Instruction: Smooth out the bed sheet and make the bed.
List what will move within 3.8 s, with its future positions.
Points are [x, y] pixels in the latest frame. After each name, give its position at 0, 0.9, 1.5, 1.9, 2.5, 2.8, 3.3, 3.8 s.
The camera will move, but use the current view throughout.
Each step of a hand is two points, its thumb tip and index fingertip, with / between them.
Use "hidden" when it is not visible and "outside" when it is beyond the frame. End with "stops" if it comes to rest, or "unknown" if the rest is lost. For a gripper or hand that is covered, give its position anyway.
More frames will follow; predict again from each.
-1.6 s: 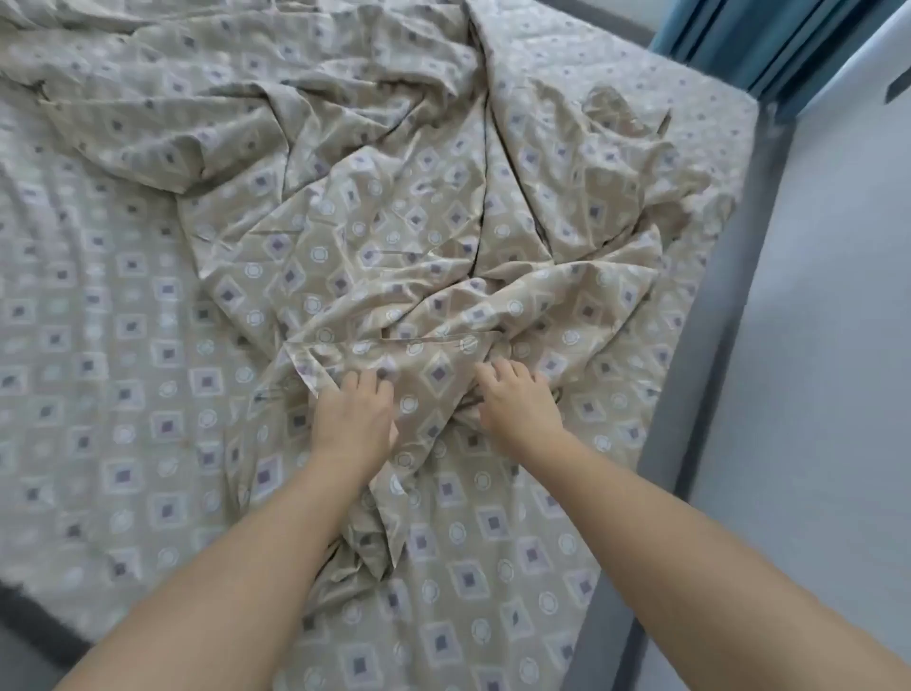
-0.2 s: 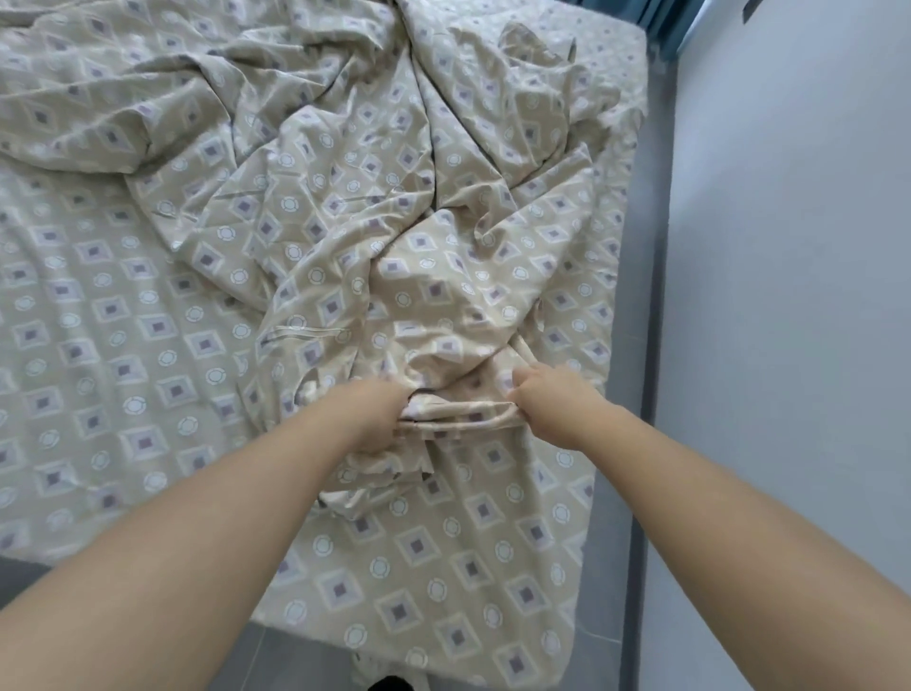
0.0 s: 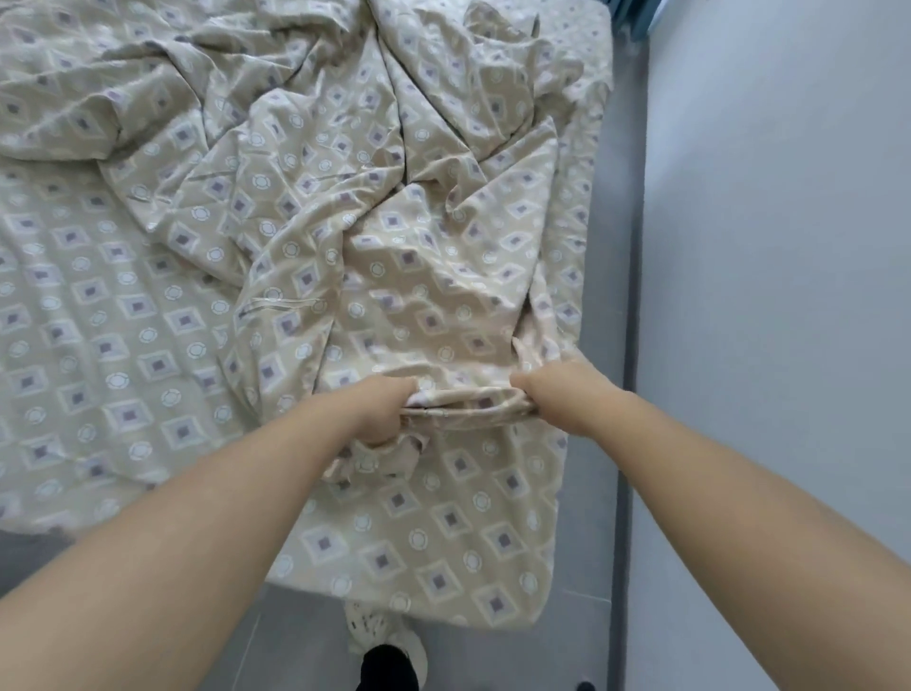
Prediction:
beige diamond-patterned top sheet: [356, 192] [471, 345] [440, 339] [430, 349] [401, 405] [364, 466] [337, 501] [352, 416]
left hand: [391, 415]/[407, 409] [552, 585]/[529, 564] [390, 500]/[421, 469] [395, 493]/[391, 486] [296, 639]/[269, 631] outside outside [237, 643]/[248, 646]
right hand: [551, 391]/[538, 399] [669, 573]/[652, 564] [510, 546]/[494, 512] [488, 555]/[478, 539] [407, 649]/[402, 611] outside outside [385, 626]/[370, 596]

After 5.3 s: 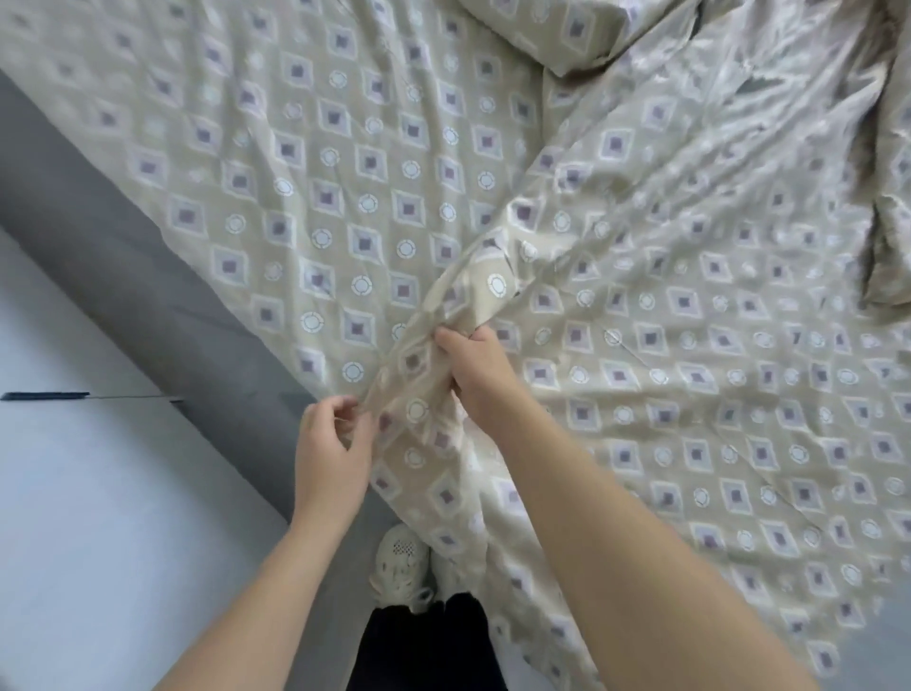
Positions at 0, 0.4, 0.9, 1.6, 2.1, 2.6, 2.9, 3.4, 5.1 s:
beige diamond-patterned top sheet: [697, 328] [680, 275] [550, 229] [347, 172] [351, 179] [267, 178] [300, 169] [401, 64] [143, 27]
left hand: [370, 408]/[365, 402] [358, 403]/[375, 409] [264, 387]/[252, 411] [161, 286]/[169, 291] [165, 309]/[174, 302] [126, 330]/[128, 327] [147, 286]/[109, 270] [164, 180]/[163, 155] [34, 2]/[22, 24]
right hand: [437, 337]/[427, 331] [395, 287]/[402, 298] [410, 147]/[407, 168] [189, 157]/[205, 157] [257, 165]/[266, 162] [86, 191]/[97, 205] [136, 210]/[149, 222] [292, 116]/[325, 119] outside

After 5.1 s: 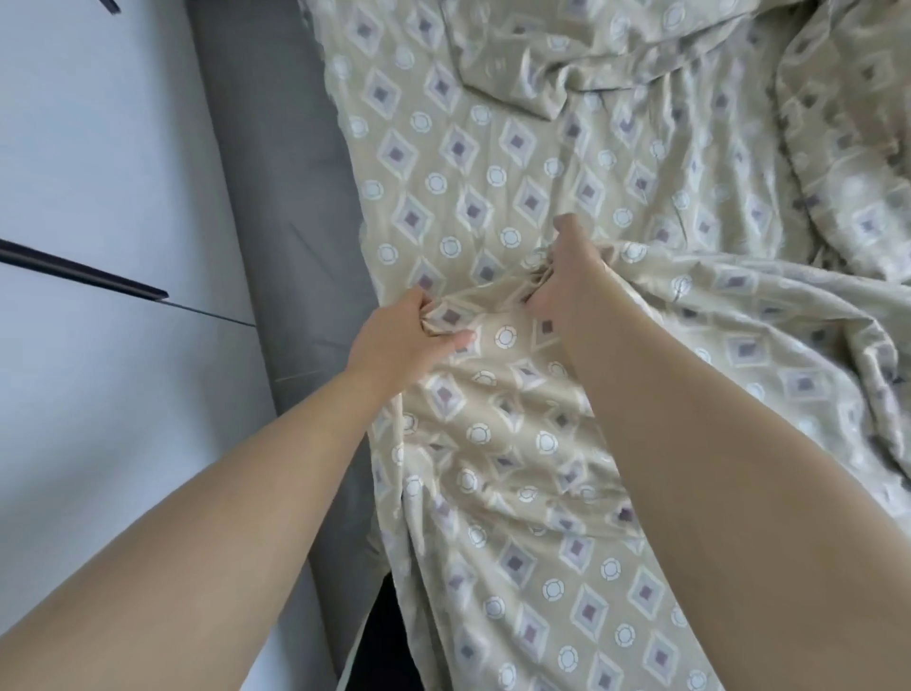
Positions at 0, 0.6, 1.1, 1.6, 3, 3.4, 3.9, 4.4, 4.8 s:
beige diamond-patterned top sheet: [569, 442] [533, 278] [624, 318] [672, 254] [495, 193] [550, 228] [529, 208] [554, 215] [593, 250]
left hand: [471, 331]/[440, 323] [326, 305]/[317, 323] [361, 319]/[318, 294] [421, 231]/[431, 171] [308, 46]/[289, 51] [406, 74]/[409, 95] [160, 64]/[161, 78] [444, 160]/[421, 139] [351, 168]/[378, 150]
right hand: [540, 232]/[541, 256] [313, 186]/[329, 205] [420, 257]/[420, 261] [509, 164]/[507, 157] [436, 4]/outside [527, 84]/[539, 77] outside [552, 101]/[557, 84] [633, 107]/[615, 114]

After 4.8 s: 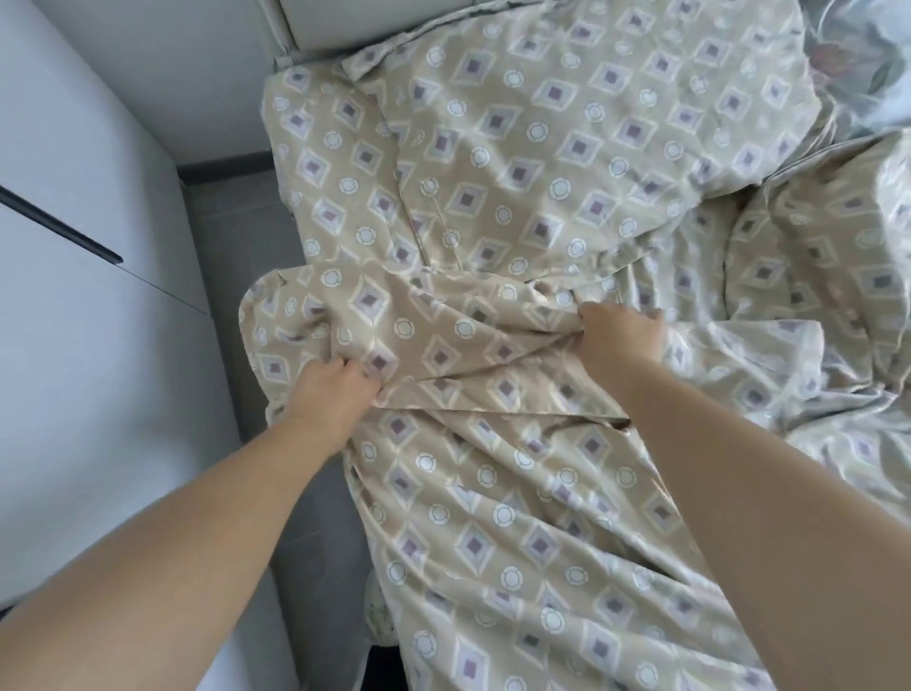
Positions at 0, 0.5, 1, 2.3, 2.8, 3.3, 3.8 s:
beige diamond-patterned top sheet: [584, 470] [647, 535] [648, 529] [604, 423] [590, 397] [630, 433] [745, 554]
left hand: [339, 401]/[364, 373] [432, 424]/[439, 405] [443, 395]/[467, 350] [461, 233]/[474, 234] [480, 274]/[489, 253] [524, 402]/[537, 403] [528, 653]/[537, 605]
right hand: [601, 327]/[585, 329] [644, 409]/[629, 341] [623, 418]/[631, 398] [667, 255]/[652, 256] [596, 271]/[582, 202] [650, 374]/[630, 371] [638, 640]/[610, 576]

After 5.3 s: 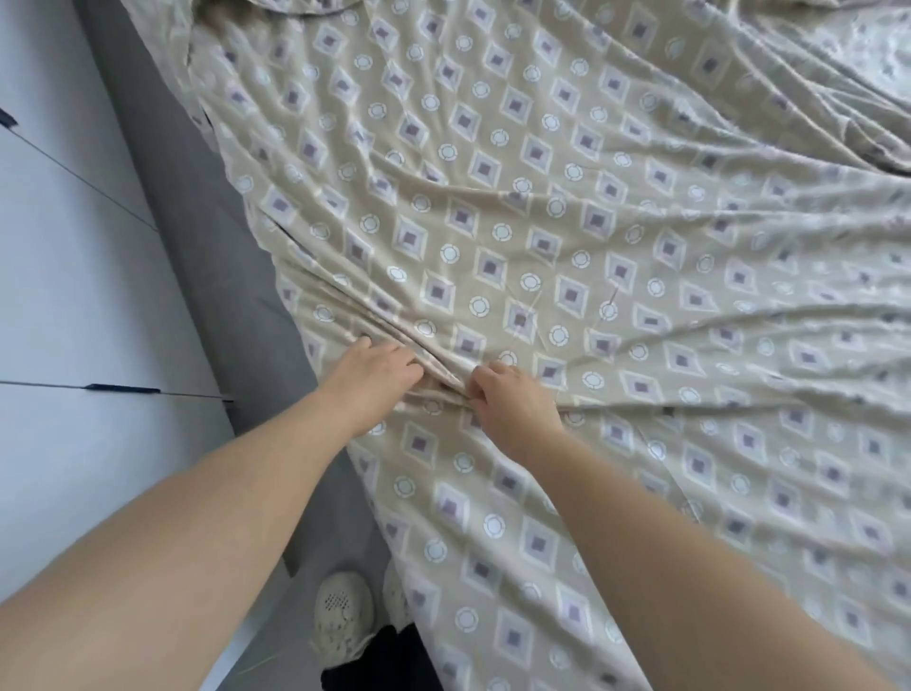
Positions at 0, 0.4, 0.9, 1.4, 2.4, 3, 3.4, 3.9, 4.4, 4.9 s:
beige diamond-patterned top sheet: [584, 299] [604, 364] [643, 527] [742, 649] outside outside outside outside outside outside
left hand: [381, 383]/[405, 378] [371, 418]/[388, 428] [453, 616]/[469, 587] outside outside outside outside outside outside outside
right hand: [477, 395]/[474, 396] [506, 494]/[512, 473] [534, 592]/[524, 562] outside outside outside outside outside outside outside

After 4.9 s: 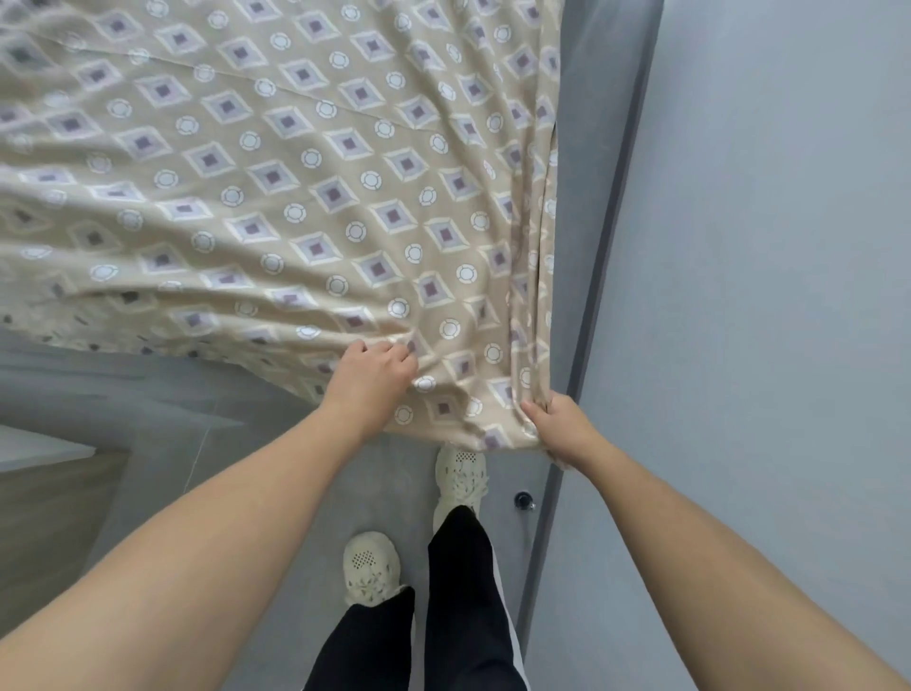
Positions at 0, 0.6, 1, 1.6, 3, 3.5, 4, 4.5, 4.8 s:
beige diamond-patterned top sheet: [299, 192] [285, 145] [285, 145] [285, 145] [285, 145] [250, 96] [232, 81] outside outside
left hand: [378, 383]/[402, 374] [429, 360]/[432, 355] [514, 197]/[513, 205] outside outside outside outside outside outside
right hand: [525, 400]/[518, 406] [534, 371]/[557, 351] [626, 191]/[623, 185] outside outside outside outside outside outside

